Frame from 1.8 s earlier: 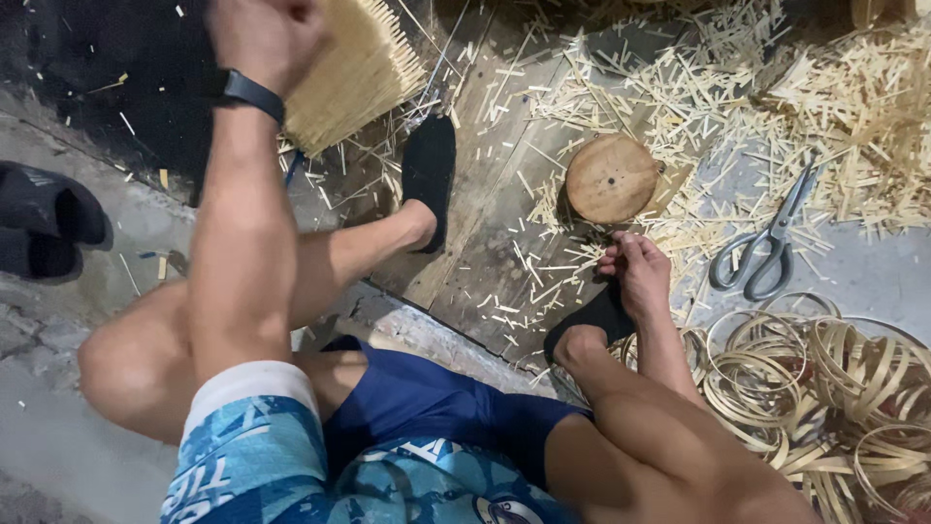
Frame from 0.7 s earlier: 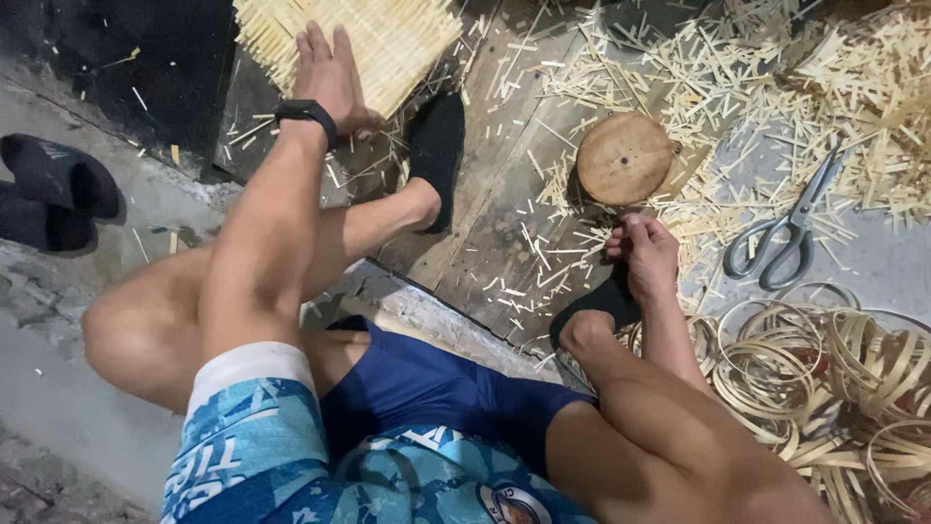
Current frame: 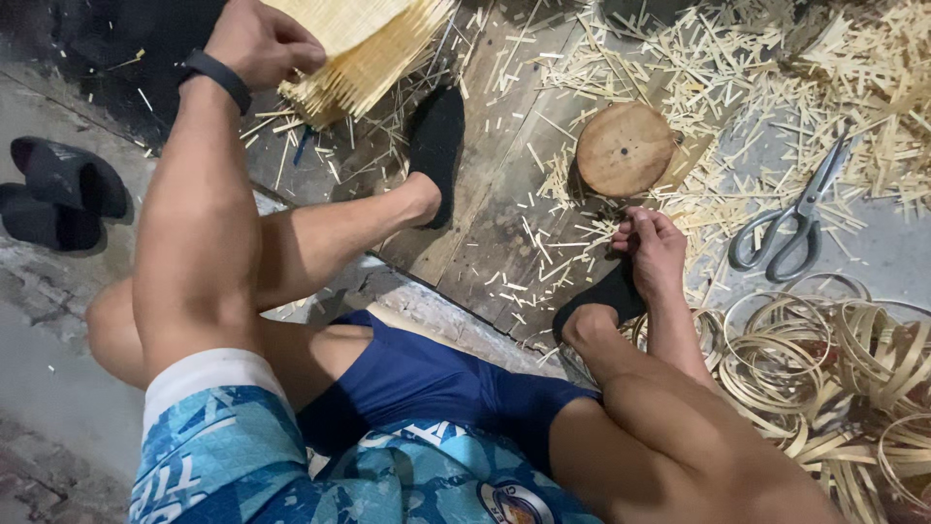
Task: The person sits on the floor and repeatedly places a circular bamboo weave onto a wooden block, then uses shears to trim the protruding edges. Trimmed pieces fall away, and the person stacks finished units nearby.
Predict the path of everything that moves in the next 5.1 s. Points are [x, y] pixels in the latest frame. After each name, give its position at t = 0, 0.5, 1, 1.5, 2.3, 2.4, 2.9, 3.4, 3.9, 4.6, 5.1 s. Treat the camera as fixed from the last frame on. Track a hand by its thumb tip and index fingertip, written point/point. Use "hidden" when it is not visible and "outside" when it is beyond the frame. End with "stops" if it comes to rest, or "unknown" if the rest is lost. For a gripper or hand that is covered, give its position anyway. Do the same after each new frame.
woven bamboo mat: [364, 29] [583, 58] [623, 160] [602, 161] [612, 168] stops
bamboo ring: hidden hidden hidden hidden [788, 319] [802, 291] [744, 269] [617, 276] [594, 126] [607, 184] [598, 167]
left hand: [314, 56]/[310, 51] [490, 117]/[493, 119] [573, 146]/[553, 118] [549, 146]/[539, 112] [648, 332]/[677, 319] [658, 345]/[682, 336] [717, 230]/[745, 228] [675, 101]/[622, 188] [602, 76]/[629, 89] [610, 106]/[587, 125] [565, 130]/[567, 116]
right hand: [640, 211]/[629, 212] [702, 189]/[658, 185] [652, 192]/[661, 184] [642, 192]/[657, 183] [813, 337]/[830, 344] [834, 337]/[851, 340] [755, 238]/[812, 227] [644, 185]/[655, 196] [744, 141]/[695, 146] [698, 158]/[668, 187] [649, 170]/[659, 166]

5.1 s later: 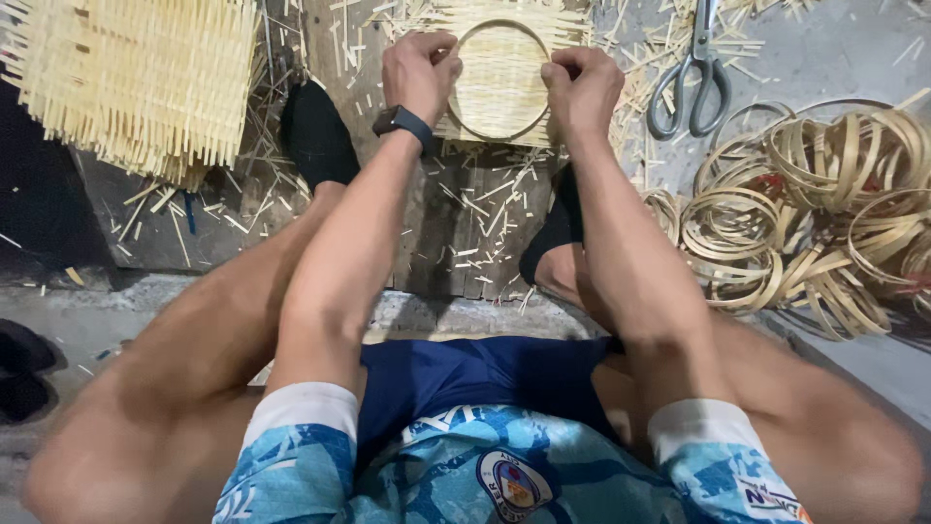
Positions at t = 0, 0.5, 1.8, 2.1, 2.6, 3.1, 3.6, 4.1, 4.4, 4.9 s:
woven bamboo mat: [502, 73] [502, 73] [502, 73] [547, 47] [542, 56] [563, 75] outside [542, 25] [546, 28] [560, 39]
bamboo ring: [500, 80] [495, 80] [513, 86] [511, 76] [509, 87] [511, 73] [508, 57] [497, 71] [505, 75] [516, 88]
round wooden block: hidden hidden hidden hidden hidden [511, 71] [508, 63] [498, 73] [507, 81] [520, 95]
metal shears: [695, 61] [695, 61] [695, 61] [695, 61] [695, 61] [695, 61] [680, 84] [589, 98] [620, 89] [602, 71]
left hand: [453, 55]/[448, 39] [451, 55]/[440, 49] [525, 19]/[514, 25] [522, 12]/[501, 35] [518, 20]/[498, 35] [489, 123]/[494, 112] [504, 103]/[515, 46] [519, 110]/[516, 46] [527, 114]/[490, 48] [515, 133]/[525, 59]
right hand: [551, 62]/[559, 53] [549, 61]/[552, 58] [496, 137]/[489, 154] [555, 64]/[558, 68] [586, 38]/[582, 59] [683, 126]/[695, 124] [645, 128]/[660, 119] [542, 156]/[548, 178] [589, 145]/[620, 132] [594, 132]/[627, 109]

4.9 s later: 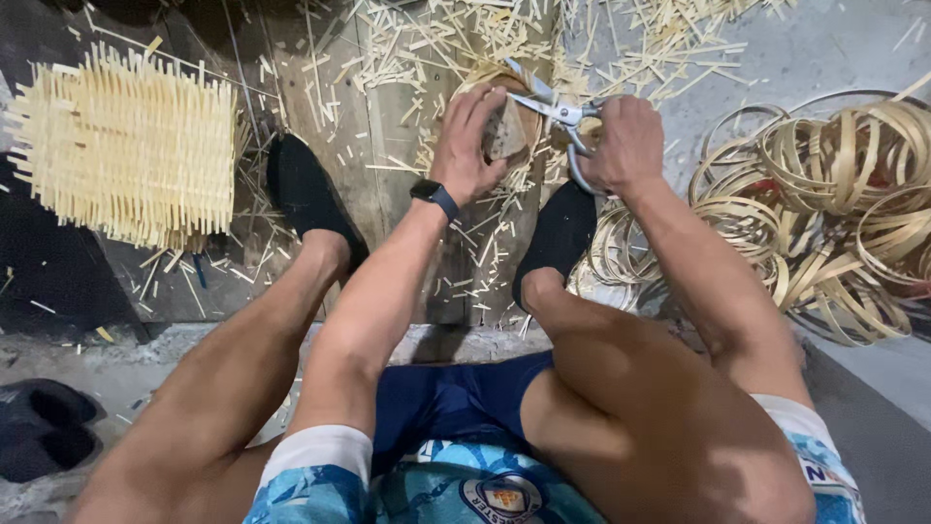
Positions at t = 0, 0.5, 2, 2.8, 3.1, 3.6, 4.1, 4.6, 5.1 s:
woven bamboo mat: [495, 119] [475, 118] [487, 120] [484, 126] [486, 122] [486, 129] [491, 139] [498, 127] [507, 114]
bamboo ring: [495, 119] [477, 121] [487, 123] [483, 130] [484, 123] [486, 130] [494, 142] [499, 163] [498, 114]
round wooden block: [499, 127] [483, 124] [491, 124] [489, 131] [490, 128] [493, 134] [494, 153] [498, 163] [499, 110]
metal shears: [564, 115] [575, 116] [564, 119] [563, 113] [555, 108] [561, 109] [647, 96] [659, 81] [659, 81]
left hand: [500, 162]/[499, 91] [493, 153]/[478, 91] [494, 166]/[506, 115] [493, 171]/[511, 135] [486, 161]/[471, 105] [499, 170]/[500, 112] [475, 106]/[474, 95] [475, 122]/[474, 115] [470, 123]/[470, 123]
right hand: [585, 146]/[617, 120] [596, 137]/[612, 120] [588, 145]/[611, 127] [591, 142]/[613, 116] [584, 140]/[612, 114] [585, 132]/[610, 109] [587, 143]/[613, 109] [539, 154]/[538, 157] [540, 137]/[543, 140]

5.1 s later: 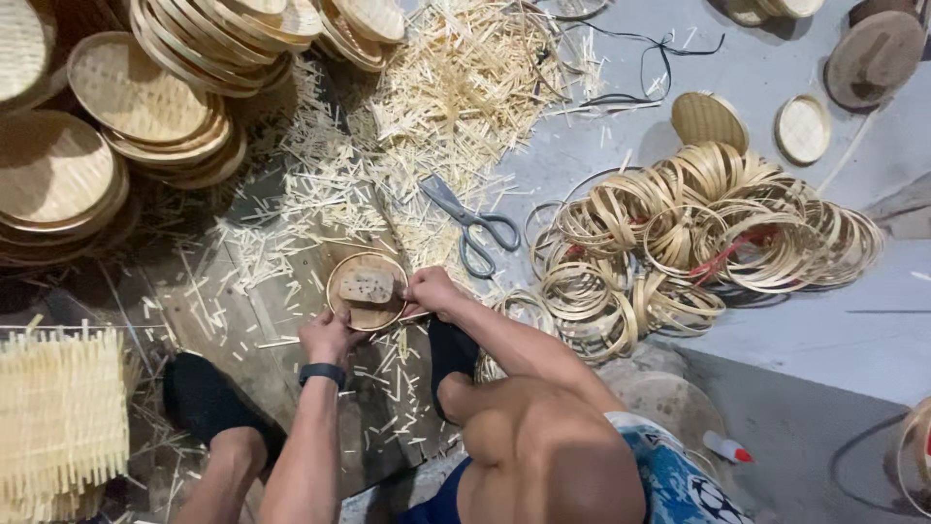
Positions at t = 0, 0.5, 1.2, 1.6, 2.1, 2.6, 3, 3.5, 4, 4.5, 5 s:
woven bamboo mat: [366, 291] [367, 279] [319, 310] hidden hidden hidden hidden hidden hidden hidden hidden
bamboo ring: [367, 291] [367, 279] [319, 310] hidden hidden hidden hidden hidden hidden hidden hidden
round wooden block: [367, 288] [381, 297] [388, 289] [366, 293] [357, 299] [356, 297] hidden hidden hidden hidden hidden
woven bamboo mat: hidden hidden hidden hidden hidden outside [341, 310] [367, 324] [346, 314] [347, 310] [350, 307]
woven bamboo mat: [58, 410] [58, 410] [58, 410] [58, 410] [58, 410] [30, 362] [353, 292] [280, 359] [71, 403] stops
left hand: [346, 307]/[347, 307] [356, 291]/[344, 283] [287, 263]/[292, 275] [315, 263]/[318, 264] [258, 313]/[215, 298] [40, 395]/[23, 383] [360, 352]/[350, 332] [203, 366]/[187, 365] [288, 340]/[227, 333] [315, 332]/[299, 326] [253, 345]/[214, 338]
right hand: [407, 295]/[410, 297] [381, 302]/[390, 278] [422, 286]/[410, 292] [404, 302]/[384, 298] [377, 302]/[380, 302] [399, 282]/[399, 293] [391, 286]/[387, 285] [390, 297]/[393, 295] [385, 298]/[390, 286] [386, 298]/[393, 285] [546, 230]/[561, 218]

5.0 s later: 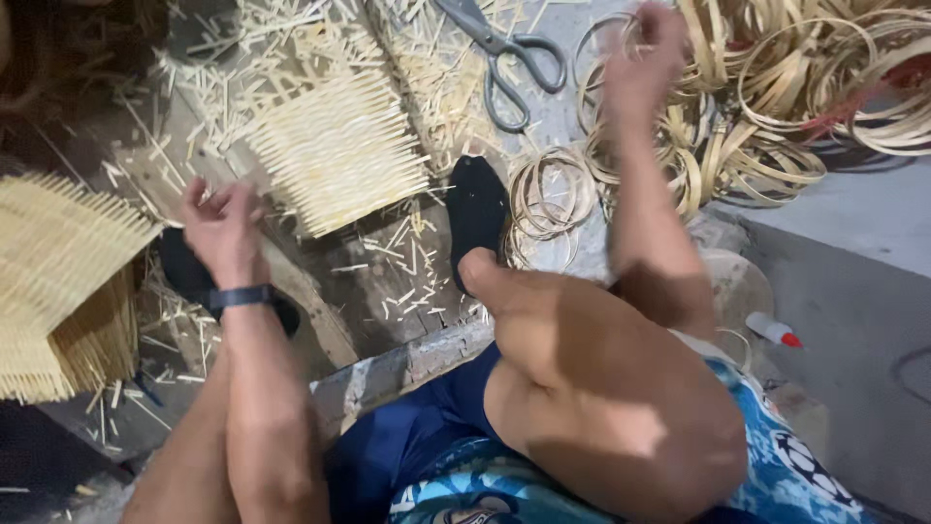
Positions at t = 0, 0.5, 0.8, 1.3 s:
bamboo ring: hidden [663, 100] [729, 85] [541, 130]
left hand: [247, 186]/[205, 177] [228, 171]/[202, 160] [255, 158]/[221, 142] [407, 123]/[452, 112]
right hand: [614, 34]/[641, 13] [652, 159]/[655, 155] [725, 127]/[719, 127] [642, 110]/[619, 98]

